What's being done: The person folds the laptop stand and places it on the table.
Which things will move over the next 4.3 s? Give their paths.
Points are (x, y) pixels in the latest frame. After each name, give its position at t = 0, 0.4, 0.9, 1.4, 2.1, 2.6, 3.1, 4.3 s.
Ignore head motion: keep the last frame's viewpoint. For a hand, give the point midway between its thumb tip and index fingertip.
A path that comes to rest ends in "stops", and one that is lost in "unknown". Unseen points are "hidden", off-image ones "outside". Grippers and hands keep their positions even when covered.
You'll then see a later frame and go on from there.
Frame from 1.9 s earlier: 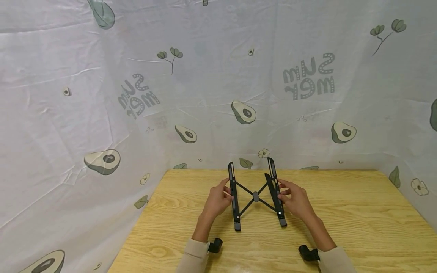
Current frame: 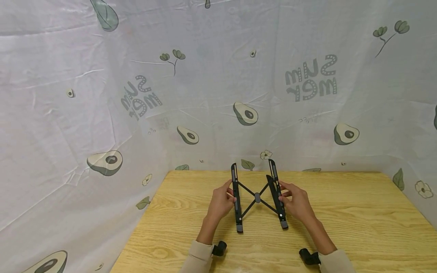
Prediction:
left hand: (228, 189) (229, 188) (229, 188) (230, 188) (232, 189) (235, 190) (235, 189) (239, 189)
right hand: (275, 188) (275, 188) (274, 189) (273, 189) (271, 190) (270, 190) (269, 190) (266, 191)

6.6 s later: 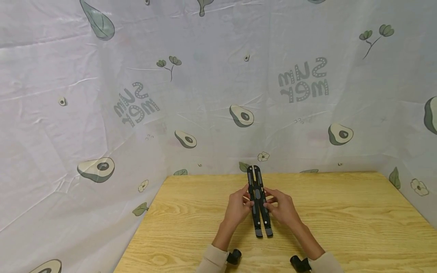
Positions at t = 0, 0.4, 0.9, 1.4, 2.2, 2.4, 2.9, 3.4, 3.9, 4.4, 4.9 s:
left hand: (246, 192) (246, 192) (247, 193) (247, 193) (248, 192) (247, 192) (245, 185) (244, 175) stops
right hand: (260, 195) (258, 196) (258, 196) (258, 196) (259, 200) (259, 202) (260, 208) (260, 212) (261, 213) (260, 213) (258, 216)

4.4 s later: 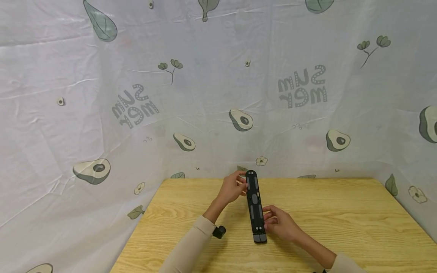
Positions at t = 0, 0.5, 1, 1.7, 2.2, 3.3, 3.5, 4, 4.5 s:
black folding laptop stand: (255, 201) (254, 203) (253, 204) (252, 205) (251, 206) (249, 206) stops
right hand: (258, 219) (256, 222) (254, 223) (250, 226) (247, 226) (242, 227) (241, 227) (239, 227) (237, 227)

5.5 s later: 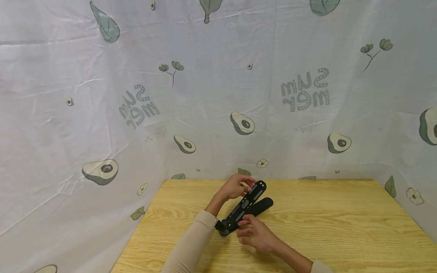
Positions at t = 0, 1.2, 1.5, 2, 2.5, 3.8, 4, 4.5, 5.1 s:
left hand: (248, 186) (249, 188) (248, 189) (242, 194) (237, 204) (224, 219) (227, 216) (231, 216) (232, 216)
right hand: (236, 227) (236, 225) (238, 224) (245, 218) (254, 207) (261, 201) (260, 202) (262, 202) (266, 204)

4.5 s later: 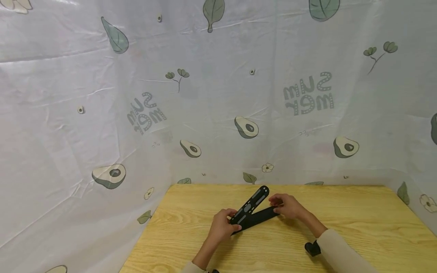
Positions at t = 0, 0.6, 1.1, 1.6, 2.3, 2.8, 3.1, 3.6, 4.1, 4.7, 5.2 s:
black folding laptop stand: (249, 213) (252, 213) (253, 212) (254, 211) (255, 210) (257, 210) (257, 210) (256, 210) (256, 210) (258, 210) (261, 210)
left hand: (235, 219) (236, 219) (237, 217) (237, 213) (239, 209) (240, 208) (241, 208) (239, 206) (241, 207) (243, 207) (246, 205)
right hand: (266, 206) (271, 208) (274, 213) (276, 216) (279, 222) (280, 226) (280, 227) (278, 223) (276, 223) (278, 227) (280, 232)

